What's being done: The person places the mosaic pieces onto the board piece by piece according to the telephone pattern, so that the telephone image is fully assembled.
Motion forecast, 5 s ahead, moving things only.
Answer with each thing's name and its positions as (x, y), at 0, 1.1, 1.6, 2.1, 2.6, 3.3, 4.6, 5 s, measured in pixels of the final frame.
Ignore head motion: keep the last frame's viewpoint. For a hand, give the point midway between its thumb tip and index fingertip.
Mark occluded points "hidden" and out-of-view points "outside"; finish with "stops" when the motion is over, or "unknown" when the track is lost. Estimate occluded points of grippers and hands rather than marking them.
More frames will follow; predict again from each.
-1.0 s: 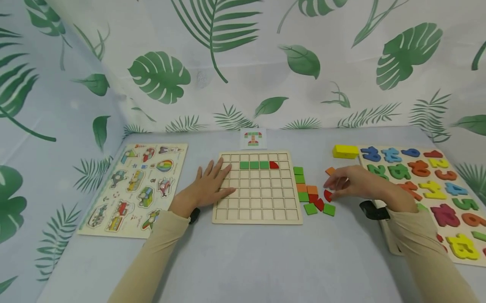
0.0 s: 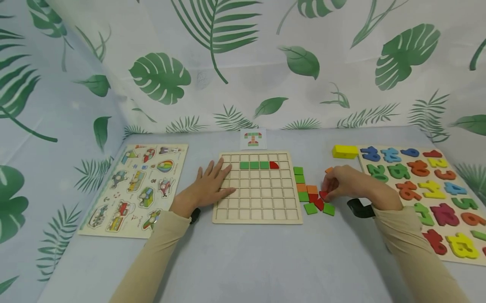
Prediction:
red quarter-circle tile: (323, 194) (325, 186) (282, 165) (248, 160) (236, 161) (234, 167) stops
right hand: (331, 197) (328, 189) (288, 168) (256, 161) (244, 160) (242, 165) (252, 168) (290, 161)

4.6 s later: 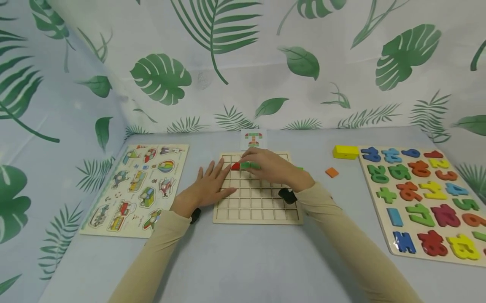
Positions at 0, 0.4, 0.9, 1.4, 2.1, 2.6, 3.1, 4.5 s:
right hand: (253, 169) (290, 162) (328, 163) (330, 174) (333, 207) (336, 211) stops

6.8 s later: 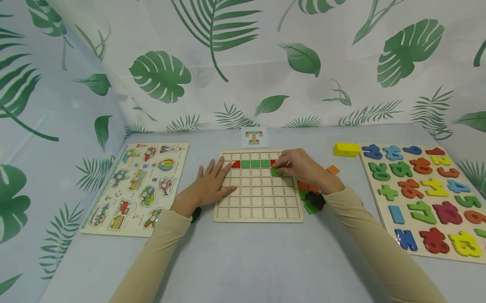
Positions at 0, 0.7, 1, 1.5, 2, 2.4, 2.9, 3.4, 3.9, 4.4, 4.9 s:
green square tile: (300, 169) (300, 169) (300, 169) (300, 169) (300, 169) (300, 169) (300, 168) (302, 168) (304, 167) (301, 164) (269, 158)
right hand: (282, 171) (283, 170) (283, 171) (285, 171) (310, 162) (309, 167) (305, 168) (308, 169) (310, 169) (306, 164) (275, 159)

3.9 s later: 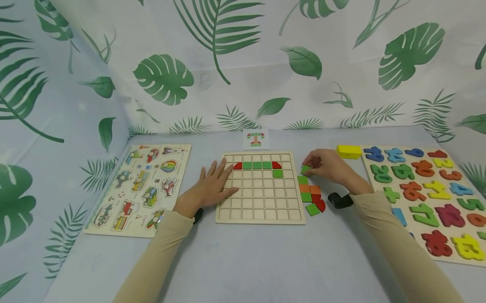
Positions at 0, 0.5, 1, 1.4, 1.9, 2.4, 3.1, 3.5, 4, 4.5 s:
green square tile: (305, 169) (302, 165) (270, 160) (245, 164) (239, 173) stops
right hand: (312, 170) (307, 166) (276, 161) (251, 164) (245, 170) (243, 171) (244, 172) (244, 173) (247, 175) (279, 173)

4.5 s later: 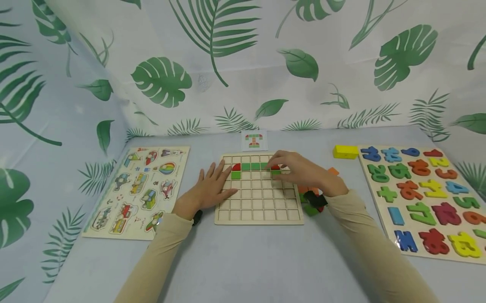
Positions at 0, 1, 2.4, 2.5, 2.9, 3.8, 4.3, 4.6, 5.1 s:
orange square tile: (333, 172) (332, 170) (331, 168) (328, 167) (312, 161) (256, 173) stops
right hand: (277, 174) (337, 171) (335, 170) (333, 168) (318, 158) (263, 172) stops

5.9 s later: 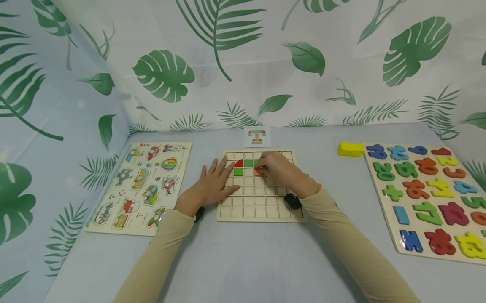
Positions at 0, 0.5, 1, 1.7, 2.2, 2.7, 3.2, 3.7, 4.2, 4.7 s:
orange square tile: (317, 188) (317, 188) (317, 188) (317, 187) (317, 186) (319, 184) (320, 183) (318, 177) (287, 165) (264, 172)
right hand: (265, 171) (268, 172) (311, 176) (322, 189) (322, 187) (324, 186) (326, 185) (323, 179) (294, 169) (270, 175)

